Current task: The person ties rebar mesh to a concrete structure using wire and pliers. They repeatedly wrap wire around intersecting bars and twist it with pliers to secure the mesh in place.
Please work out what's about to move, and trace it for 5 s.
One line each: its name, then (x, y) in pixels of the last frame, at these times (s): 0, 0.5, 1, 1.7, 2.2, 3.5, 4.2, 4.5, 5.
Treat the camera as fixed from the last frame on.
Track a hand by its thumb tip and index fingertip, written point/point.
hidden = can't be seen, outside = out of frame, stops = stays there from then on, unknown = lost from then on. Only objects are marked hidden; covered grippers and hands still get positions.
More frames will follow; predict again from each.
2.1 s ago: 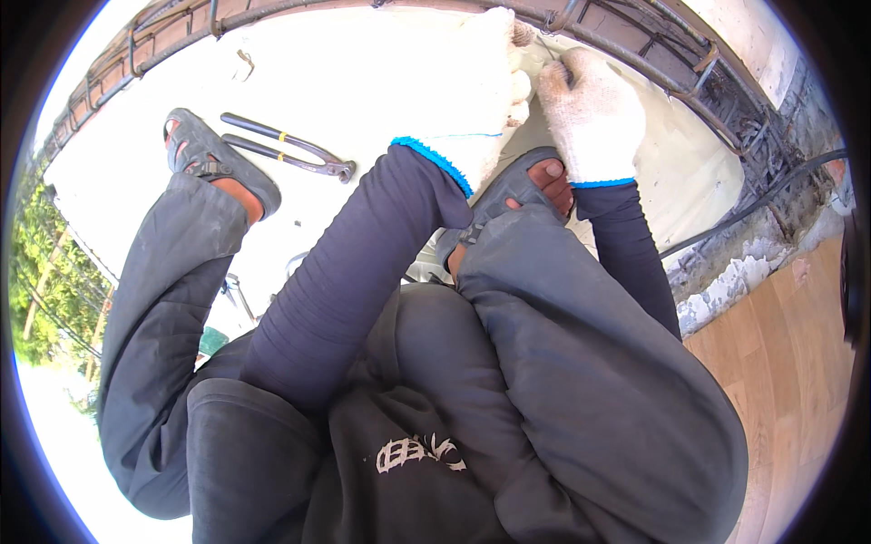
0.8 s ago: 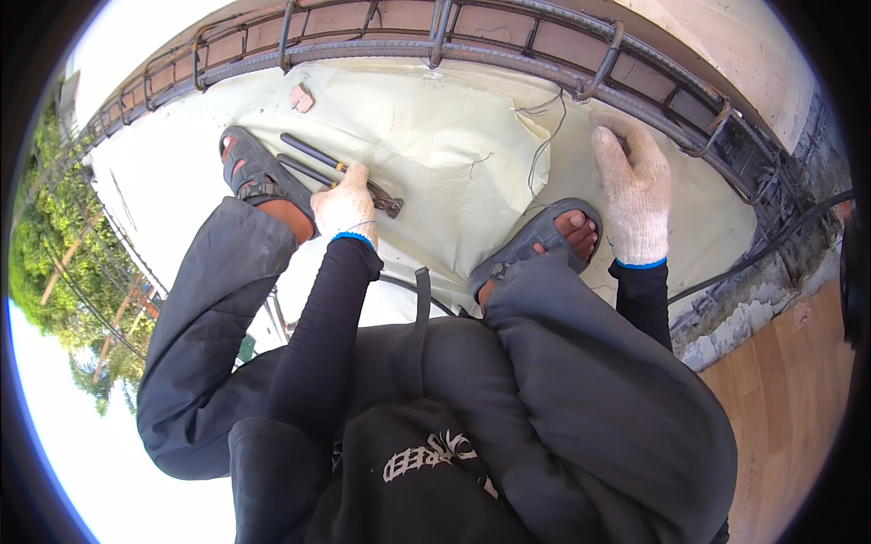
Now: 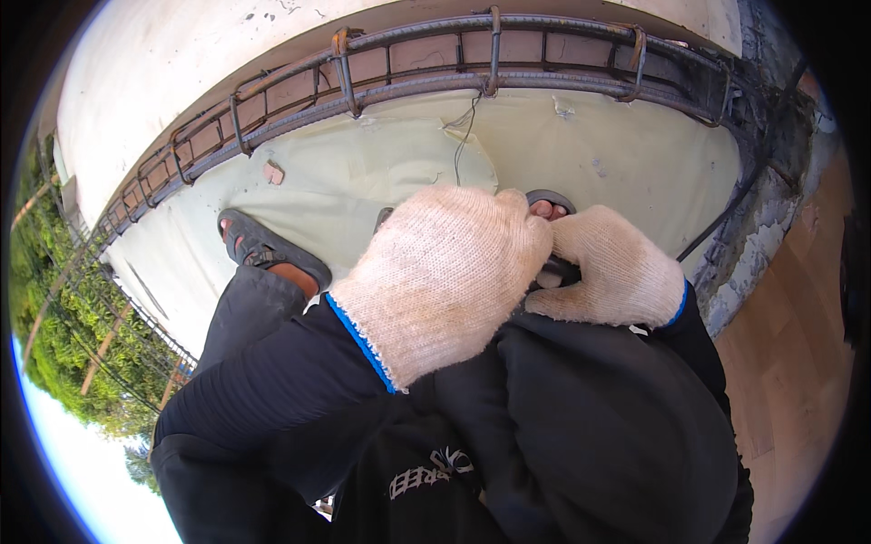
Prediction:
black pincer pliers with yellow bands: (504, 256) (577, 216) (551, 196) (497, 186) (459, 167) (408, 168) (393, 174) (426, 181) (412, 173)
thin piece of tie wire: (468, 129) (468, 129) (483, 140) (469, 105) hidden (437, 133) hidden hidden hidden
left hand: (476, 276)/(503, 253) (429, 95)/(435, 123) (477, 98)/(476, 124) (462, 109)/(460, 118) (461, 116)/(451, 114) (444, 113)/(461, 149) (460, 133)/(451, 165) (479, 163)/(467, 187) (437, 148)/(451, 182)
right hand: (540, 289)/(534, 264) (596, 270)/(566, 248) (579, 255)/(547, 227) (511, 239)/(482, 195) (443, 169)/(439, 156) (432, 153)/(422, 151) (412, 189)/(382, 177) (379, 230)/(403, 237) (414, 227)/(400, 207)

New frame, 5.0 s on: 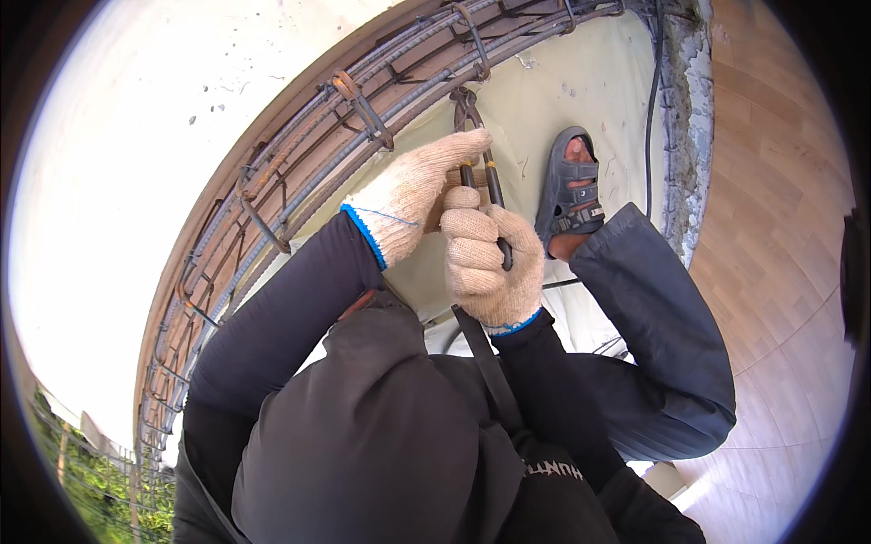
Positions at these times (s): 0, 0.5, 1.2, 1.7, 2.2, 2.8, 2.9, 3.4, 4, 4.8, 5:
black pincer pliers with yellow bands: (478, 165) (487, 158) (484, 142) (500, 161) (481, 159) (505, 157) (500, 156) (507, 154) (475, 152) (508, 160) (521, 142)
thin piece of tie wire: hidden (447, 145) (474, 99) (488, 102) hidden hidden hidden (486, 98) (487, 98) (488, 97) (494, 94)
left hand: (470, 138)/(490, 161) (439, 220)/(432, 204) (466, 129)/(501, 129) (493, 130)/(505, 147) (478, 124)/(504, 153) (526, 137)/(547, 174) (514, 139)/(536, 182) (517, 124)/(529, 140) (488, 116)/(506, 149) (523, 114)/(539, 140) (539, 105)/(556, 131)
right hand: (505, 207)/(483, 199) (519, 193)/(490, 187) (526, 178)/(530, 175) (497, 214)/(489, 222) (508, 186)/(503, 191) (499, 206)/(500, 204) (517, 176)/(491, 195) (515, 209)/(539, 196) (499, 165)/(478, 183) (528, 189)/(510, 196) (525, 183)/(547, 169)

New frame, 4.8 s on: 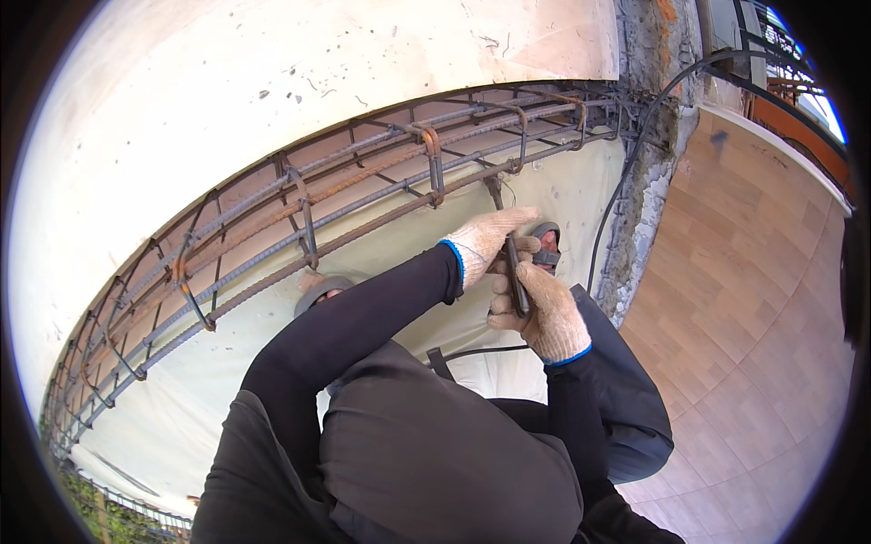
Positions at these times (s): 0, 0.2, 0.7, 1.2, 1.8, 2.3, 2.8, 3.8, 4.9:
left hand: (532, 209)/(531, 230) (544, 205)/(544, 226) (529, 204)/(523, 236) (515, 219)/(516, 247) (533, 206)/(534, 235) (519, 207)/(524, 227) (523, 208)/(539, 237) (528, 220)/(530, 240) (522, 217)/(524, 249)
right hand: (526, 266)/(504, 269) (517, 261)/(530, 253) (506, 263)/(489, 274) (520, 271)/(500, 270) (517, 281)/(535, 271) (514, 280)/(516, 273) (513, 259)/(502, 268) (523, 286)/(541, 263) (520, 262)/(497, 274)

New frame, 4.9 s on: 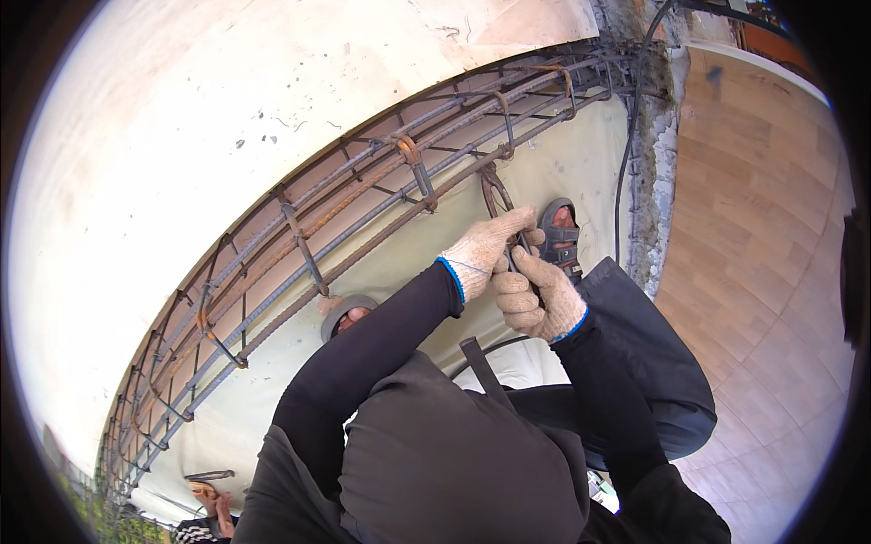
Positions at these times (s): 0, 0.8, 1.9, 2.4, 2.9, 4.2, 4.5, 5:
black pincer pliers with yellow bands: (509, 228) (504, 221) (502, 227) (522, 189) (513, 186) (509, 206) (484, 220) (490, 221)
left hand: (522, 198)/(532, 230) (519, 201)/(526, 226) (488, 178)/(518, 189) (535, 193)/(534, 196) (534, 164)/(545, 182) (529, 190)/(527, 221) (496, 184)/(500, 207) (509, 201)/(512, 216)
right hand: (528, 246)/(506, 263) (503, 256)/(495, 264) (507, 245)/(496, 232) (526, 248)/(541, 237) (517, 245)/(514, 246) (506, 237)/(510, 245) (495, 242)/(478, 262) (480, 248)/(482, 273)

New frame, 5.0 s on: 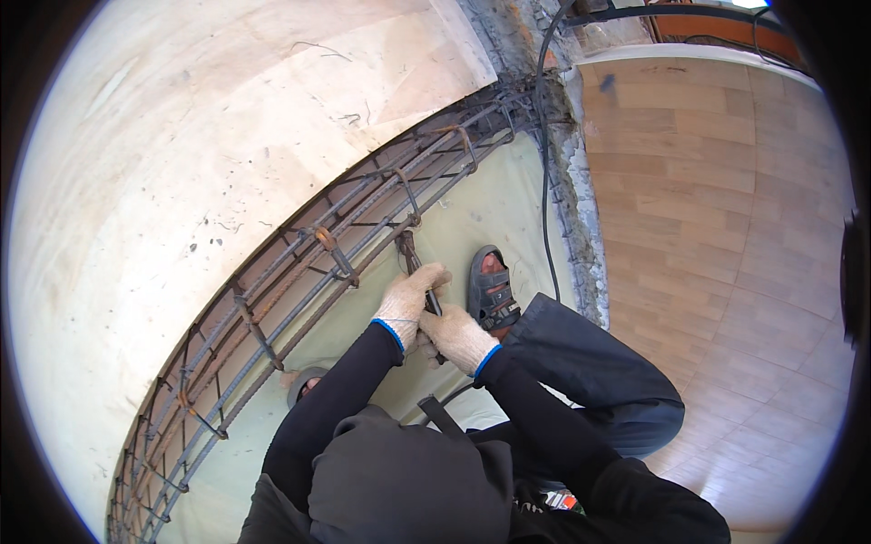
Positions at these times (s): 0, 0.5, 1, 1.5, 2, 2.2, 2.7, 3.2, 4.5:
left hand: (435, 262)/(444, 274) (426, 248)/(426, 266) (401, 260)/(395, 282) (396, 264)/(393, 278) (407, 267)/(405, 278) (403, 269)/(402, 283) (431, 281)/(407, 286) (423, 286)/(403, 287) (398, 261)/(396, 279)
right hand: (416, 310)/(423, 331) (435, 303)/(419, 320) (432, 295)/(405, 311) (439, 288)/(404, 306) (439, 280)/(426, 300) (424, 293)/(424, 310) (397, 319)/(406, 325) (396, 319)/(400, 318) (419, 284)/(415, 302)

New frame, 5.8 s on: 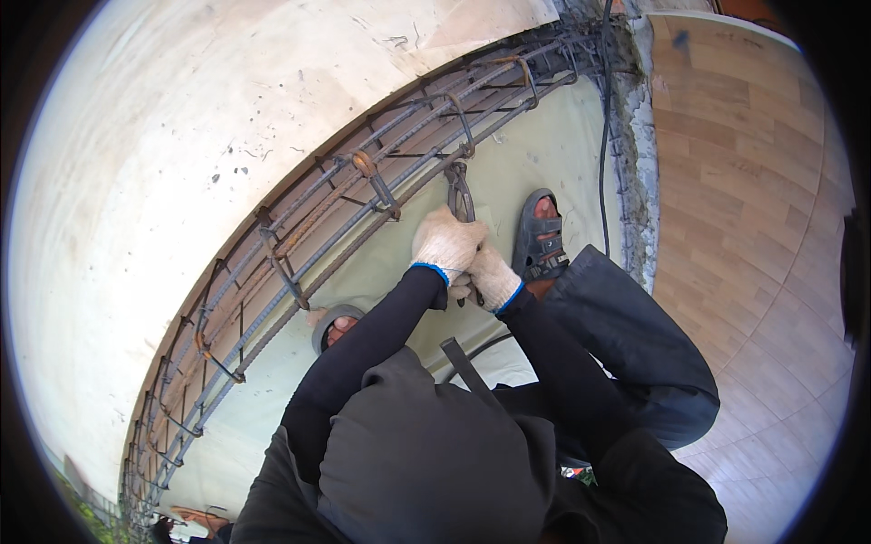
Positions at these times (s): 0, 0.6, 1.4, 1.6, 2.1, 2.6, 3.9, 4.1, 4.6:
black pincer pliers with yellow bands: (464, 220) (456, 223) (458, 230) (460, 235) (495, 225) (396, 186) (409, 186) (422, 164) (418, 162)
thin piece of tie wire: hidden hidden (440, 205) (441, 206) hidden hidden (206, 294) (176, 281) (203, 259)
left hand: (474, 229)/(453, 230) (474, 231)/(451, 231) (473, 240)/(461, 232) (486, 239)/(469, 227) (459, 206)/(454, 213) (313, 246)/(309, 243) (235, 316)/(231, 315) (199, 298)/(193, 303) (220, 276)/(218, 284)
right hand: (446, 255)/(449, 258) (441, 258)/(444, 258) (436, 248)/(440, 232) (441, 258)/(449, 233) (487, 261)/(484, 209) (434, 237)/(407, 178) (390, 224)/(361, 171) (402, 198)/(382, 151) (402, 186)/(393, 154)

